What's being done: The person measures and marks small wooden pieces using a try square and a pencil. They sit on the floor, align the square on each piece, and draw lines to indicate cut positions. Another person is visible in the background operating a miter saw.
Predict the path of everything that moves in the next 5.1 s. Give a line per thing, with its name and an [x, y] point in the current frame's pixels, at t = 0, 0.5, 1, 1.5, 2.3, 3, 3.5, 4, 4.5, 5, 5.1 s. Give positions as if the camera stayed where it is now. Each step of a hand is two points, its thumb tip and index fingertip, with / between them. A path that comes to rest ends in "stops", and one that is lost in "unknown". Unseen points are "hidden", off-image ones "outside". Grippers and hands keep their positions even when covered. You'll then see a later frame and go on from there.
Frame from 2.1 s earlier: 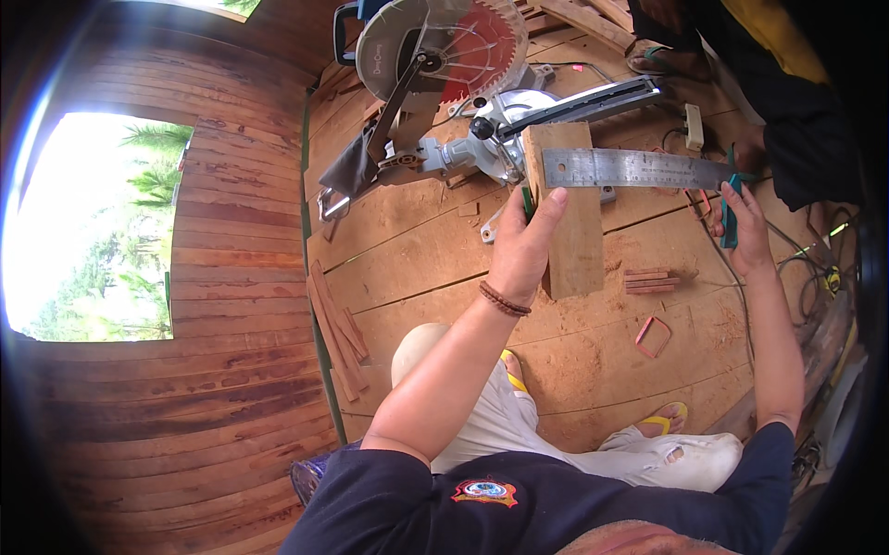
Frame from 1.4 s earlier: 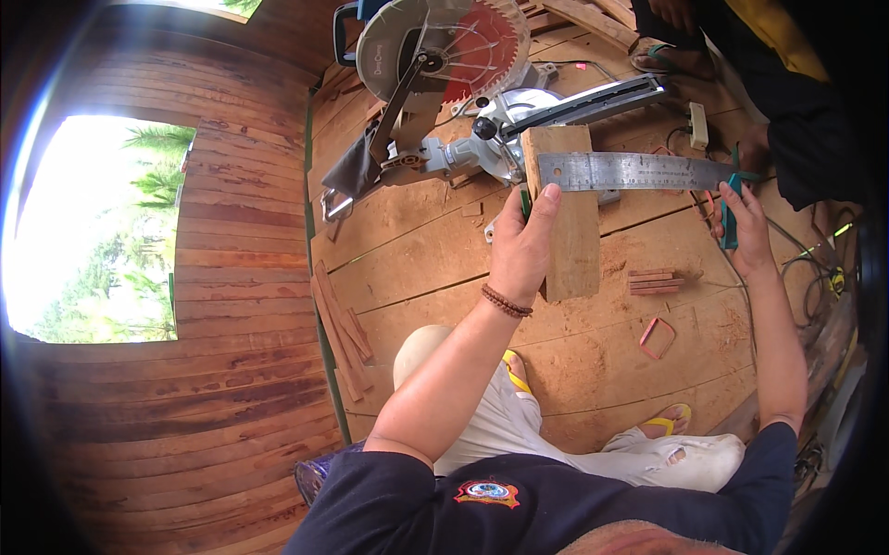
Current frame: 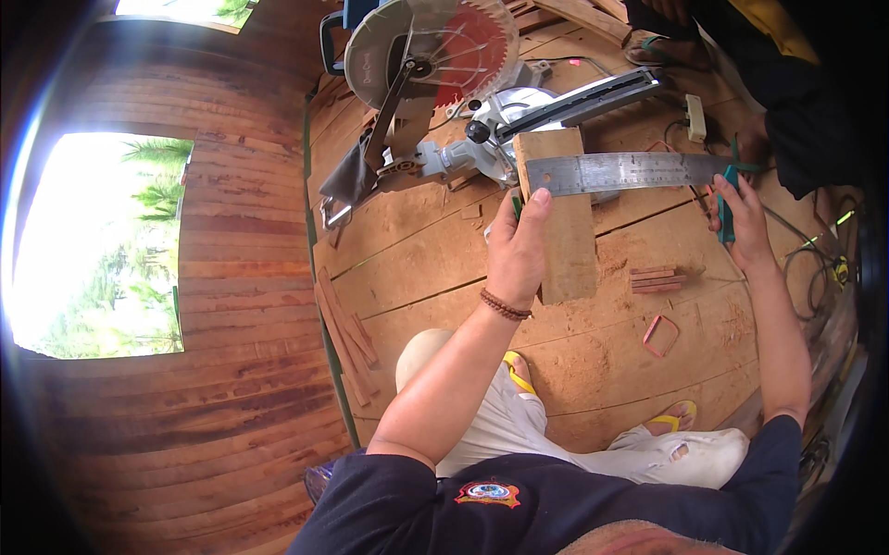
light wooden block: [561, 218] [556, 216] [557, 217] [557, 216] [600, 215] [586, 256] [593, 321] [597, 267] [658, 233] [669, 258] [668, 268]
steel try square with teal handle: [642, 169] [638, 169] [640, 169] [703, 214] [699, 237] [699, 237] [692, 240] [689, 287] [726, 252] [709, 247] [708, 252]
green carpenter pencil: [517, 207] [509, 204] [511, 203] [519, 203] [569, 215] [564, 256] [584, 305] [591, 254] [628, 210] [637, 244] [638, 251]
left hand: [537, 191]/[547, 185] [529, 193]/[542, 187] [529, 194]/[543, 190] [536, 209]/[546, 196] [593, 213]/[591, 210] [585, 278]/[572, 263] [579, 328]/[581, 306] [592, 274]/[592, 255] [641, 239]/[630, 211] [633, 263]/[637, 228] [635, 269]/[639, 234]
right hand: [718, 176]/[717, 185] [719, 175]/[717, 183] [719, 177]/[718, 184] [743, 233]/[743, 241] [634, 260]/[615, 248] [700, 218]/[703, 204] [717, 257]/[714, 235] [718, 293]/[713, 274] [747, 278]/[751, 254] [737, 267]/[735, 242] [734, 269]/[732, 245]

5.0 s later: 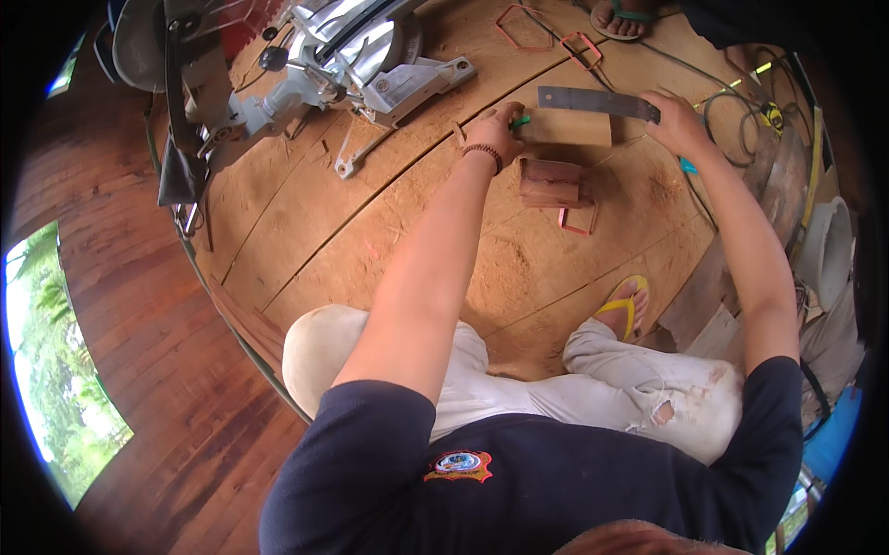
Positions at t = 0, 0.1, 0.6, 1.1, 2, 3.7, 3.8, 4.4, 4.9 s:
light wooden block: [564, 128] [566, 139] [566, 143] [569, 145] stops
steel try square with teal handle: [611, 103] [613, 108] [596, 124] stops
green carpenter pencil: [520, 122] [523, 129] [510, 130] [504, 120] [503, 115] [572, 90] [582, 93] [584, 115] [586, 117]
left hand: [521, 144]/[515, 104] [525, 150]/[519, 110] [521, 148]/[513, 120] [516, 128]/[516, 122] [521, 126]/[515, 120] [533, 131]/[520, 126] [533, 131]/[520, 126] [534, 123]/[519, 119] [542, 126]/[523, 122]
right hand: [653, 121]/[643, 94] [650, 123]/[639, 98] [634, 142]/[622, 117] [630, 143]/[616, 121] [615, 135]/[607, 109] [555, 58]/[554, 62] [566, 59]/[566, 63] [573, 124]/[586, 119] [577, 127]/[587, 117]

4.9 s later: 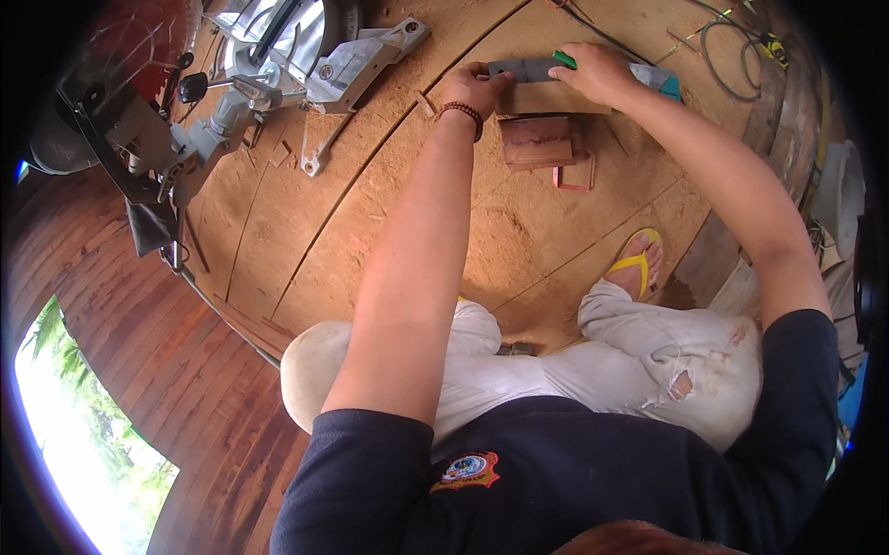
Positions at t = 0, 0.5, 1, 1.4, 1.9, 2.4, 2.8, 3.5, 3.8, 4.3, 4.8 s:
green carpenter pencil: [565, 60] [592, 17] [588, 69] [591, 76] [610, 68] [598, 78] [597, 79] [595, 82] [596, 81] [598, 85] [584, 85]
right hand: [556, 72]/[566, 60] [601, 37]/[600, 37] [580, 60]/[570, 79] [567, 75]/[563, 75] [583, 67]/[579, 70] [568, 79]/[568, 76] [570, 78]/[564, 72] [567, 81]/[566, 74] [567, 83]/[568, 74] [568, 86]/[569, 79] [560, 89]/[561, 82]

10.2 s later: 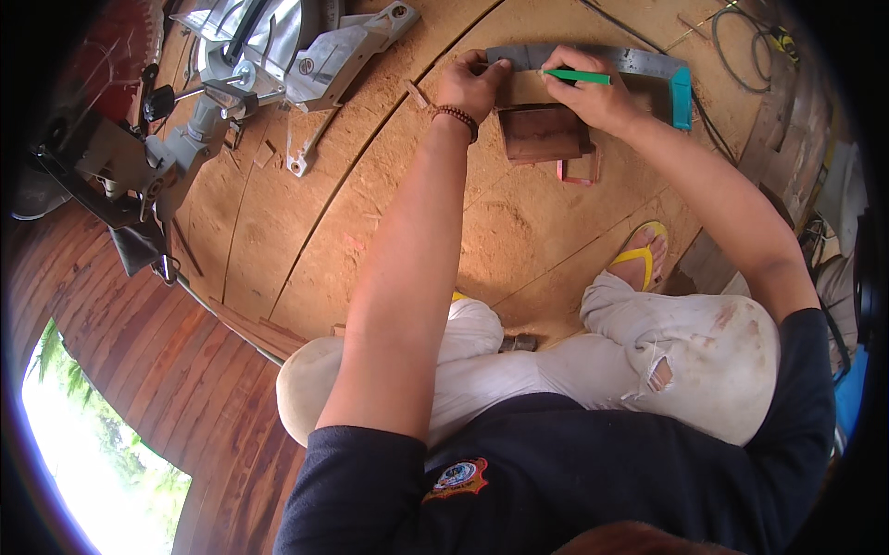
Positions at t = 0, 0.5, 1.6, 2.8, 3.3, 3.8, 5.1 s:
light wooden block: [542, 87] [557, 86] [567, 83] [587, 82] [584, 70] [586, 72] [588, 105]
steel try square with teal handle: [582, 57] [580, 56] [623, 2] [551, 59] [537, 69] [537, 65] [528, 66]
green carpenter pencil: [576, 76] [650, 55] [725, 104] [684, 125] [674, 133] [677, 133] [642, 94]
left hand: [509, 64]/[503, 67] [508, 63]/[499, 66] [528, 58]/[496, 17] [593, 95]/[582, 64] [596, 82]/[581, 63] [597, 81]/[582, 65] [597, 104]/[584, 83]
right hand: [549, 80]/[551, 70] [611, 37]/[611, 23] [698, 60]/[682, 56] [652, 82]/[636, 77] [637, 92]/[617, 89] [638, 92]/[620, 86] [619, 96]/[601, 76]

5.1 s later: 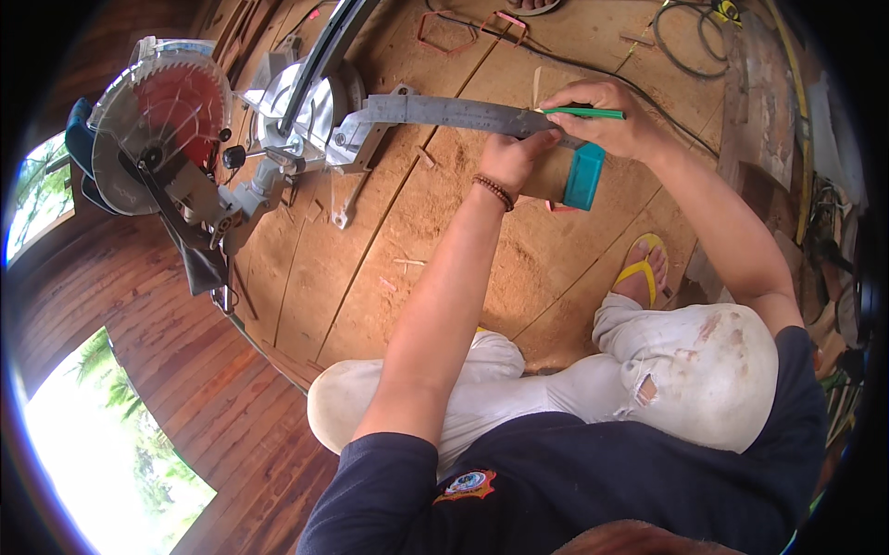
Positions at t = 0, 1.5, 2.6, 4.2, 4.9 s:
light wooden block: [553, 139] [453, 109] [508, 122] [511, 129] [511, 130]
steel try square with teal handle: [497, 118] [529, 92] [583, 94] [550, 91] [545, 91]
green carpenter pencil: [583, 112] [647, 140] [683, 107] [648, 87] [641, 82]
left hand: [557, 135]/[548, 121] [435, 102]/[429, 104] [464, 110]/[460, 97] [454, 113]/[455, 112] [455, 121]/[453, 118]
right hand: [561, 120]/[548, 109] [619, 131]/[608, 130] [657, 92]/[655, 90] [625, 77]/[631, 72] [617, 72]/[624, 66]

